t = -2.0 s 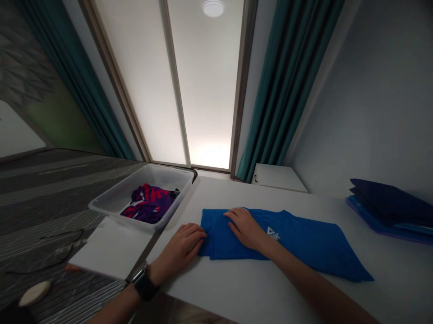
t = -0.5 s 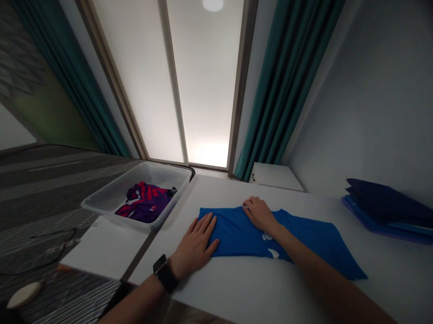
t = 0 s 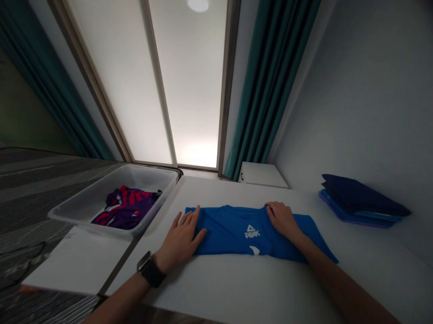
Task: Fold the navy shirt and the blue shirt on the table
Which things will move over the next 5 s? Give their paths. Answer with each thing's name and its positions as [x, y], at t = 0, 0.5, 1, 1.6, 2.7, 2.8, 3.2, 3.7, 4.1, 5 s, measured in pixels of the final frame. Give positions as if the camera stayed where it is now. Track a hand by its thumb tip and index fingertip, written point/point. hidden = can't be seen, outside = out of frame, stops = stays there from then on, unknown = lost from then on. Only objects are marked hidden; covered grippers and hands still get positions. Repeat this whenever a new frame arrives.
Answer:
left hand: [204, 231]/[201, 207] [201, 221]/[200, 206] [191, 214]/[198, 206] [195, 217]/[198, 212] [196, 216]/[199, 211] [199, 214]/[200, 211] [201, 210]/[199, 212] [201, 210]/[202, 208] [201, 212]/[202, 209] [189, 202]/[193, 202]
right hand: [268, 208]/[265, 207] [271, 211]/[265, 204] [207, 207]/[206, 207] [201, 209]/[204, 209] [217, 204]/[217, 205] [217, 203]/[217, 205] [222, 207]/[222, 207] [224, 204]/[223, 203] [199, 232]/[196, 227] [190, 260]/[186, 232]

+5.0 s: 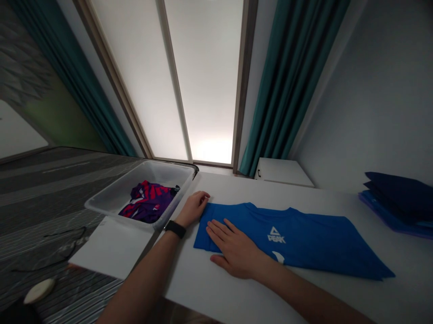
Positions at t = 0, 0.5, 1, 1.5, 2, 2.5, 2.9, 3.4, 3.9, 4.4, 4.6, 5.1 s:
blue T-shirt with white logo: [277, 235] [276, 235] [277, 236] [278, 236] [273, 233] [268, 231] [268, 231] [267, 231] [265, 229] [257, 228] stops
left hand: [206, 199]/[209, 198] [209, 203]/[209, 202] [206, 199]/[210, 192] [222, 240]/[223, 217] [216, 235]/[220, 213] [230, 205]/[232, 198] [230, 203]/[230, 204] [231, 201]/[230, 203] [231, 200]/[231, 194] [223, 197]/[223, 191] [217, 196]/[217, 190] [231, 202]/[231, 191]
right hand: [209, 259]/[204, 229] [208, 267]/[200, 237] [226, 225]/[219, 210] [229, 224]/[226, 206] [260, 218]/[255, 201] [296, 212]/[295, 211] [299, 211]/[296, 211] [299, 213]/[293, 207] [297, 215]/[295, 206] stops

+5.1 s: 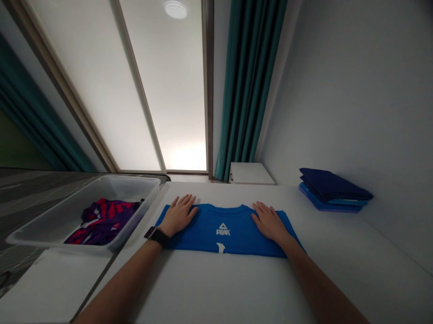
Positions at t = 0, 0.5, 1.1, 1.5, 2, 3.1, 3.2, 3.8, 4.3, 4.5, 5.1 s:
left hand: [197, 209]/[197, 198] [238, 231]/[243, 216] [239, 231]/[242, 217] [241, 226]/[245, 216] [286, 225]/[285, 219] [278, 214]/[276, 213] [277, 213]/[275, 212] [270, 215]/[267, 214] [268, 215]/[266, 215] [269, 215]/[266, 215] [263, 207]/[262, 205]
right hand: [252, 214]/[253, 206] [252, 214]/[253, 205] [273, 218]/[265, 212] [294, 233]/[284, 227] [303, 240]/[292, 236] [305, 244]/[296, 238] [305, 244]/[296, 239] [294, 238]/[283, 225] [284, 227]/[278, 216] [293, 221]/[282, 211] [290, 231]/[278, 218]

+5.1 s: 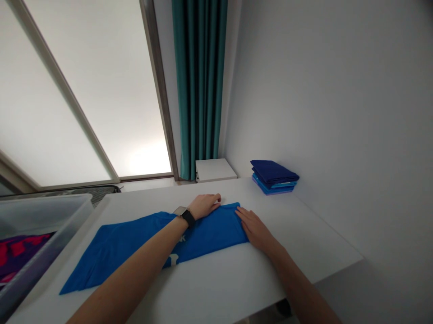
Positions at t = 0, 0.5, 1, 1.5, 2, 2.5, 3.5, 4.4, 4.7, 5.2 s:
left hand: [219, 204]/[219, 202] [210, 203]/[209, 202] [207, 204]/[202, 207] [207, 206]/[202, 207] [206, 206]/[203, 203] [155, 214]/[158, 210] [148, 216]/[152, 216] [147, 219]/[153, 218] [146, 216]/[144, 226] [148, 216]/[143, 225]
right hand: [243, 221]/[234, 212] [243, 221]/[234, 212] [242, 219]/[235, 210] [239, 217]/[231, 207] [211, 227]/[212, 211] [208, 216]/[206, 206] [207, 208]/[203, 208] [207, 209]/[204, 213] [206, 207]/[207, 212] [207, 207]/[205, 207]

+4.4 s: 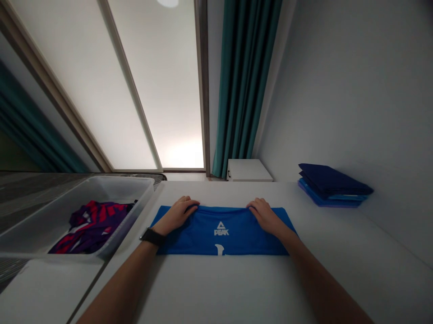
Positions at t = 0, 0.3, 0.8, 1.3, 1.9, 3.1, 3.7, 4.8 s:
left hand: [197, 206]/[200, 206] [197, 203]/[193, 212] [196, 203]/[191, 210] [195, 203]/[190, 211] [195, 203]/[189, 211] [197, 204]/[195, 205] [192, 201]/[191, 203] [199, 228]/[206, 209]
right hand: [250, 208]/[246, 211] [250, 205]/[250, 211] [249, 206]/[246, 205] [249, 205]/[249, 210] [255, 207]/[250, 211] [245, 204]/[249, 211] [249, 205]/[256, 213] unknown

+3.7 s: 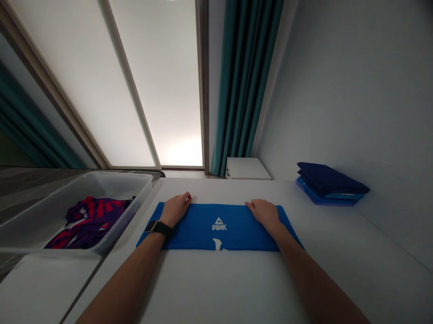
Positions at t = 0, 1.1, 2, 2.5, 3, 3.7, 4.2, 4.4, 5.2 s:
blue T-shirt with white logo: [219, 225] [219, 225] [223, 228] [231, 225] stops
left hand: [191, 198]/[189, 199] [198, 224]/[205, 206] [204, 254]/[220, 232] [215, 257]/[231, 236] [226, 267]/[235, 241] [211, 221]/[218, 213] [207, 218]/[213, 212] [208, 218]/[214, 209] [211, 233]/[218, 231]

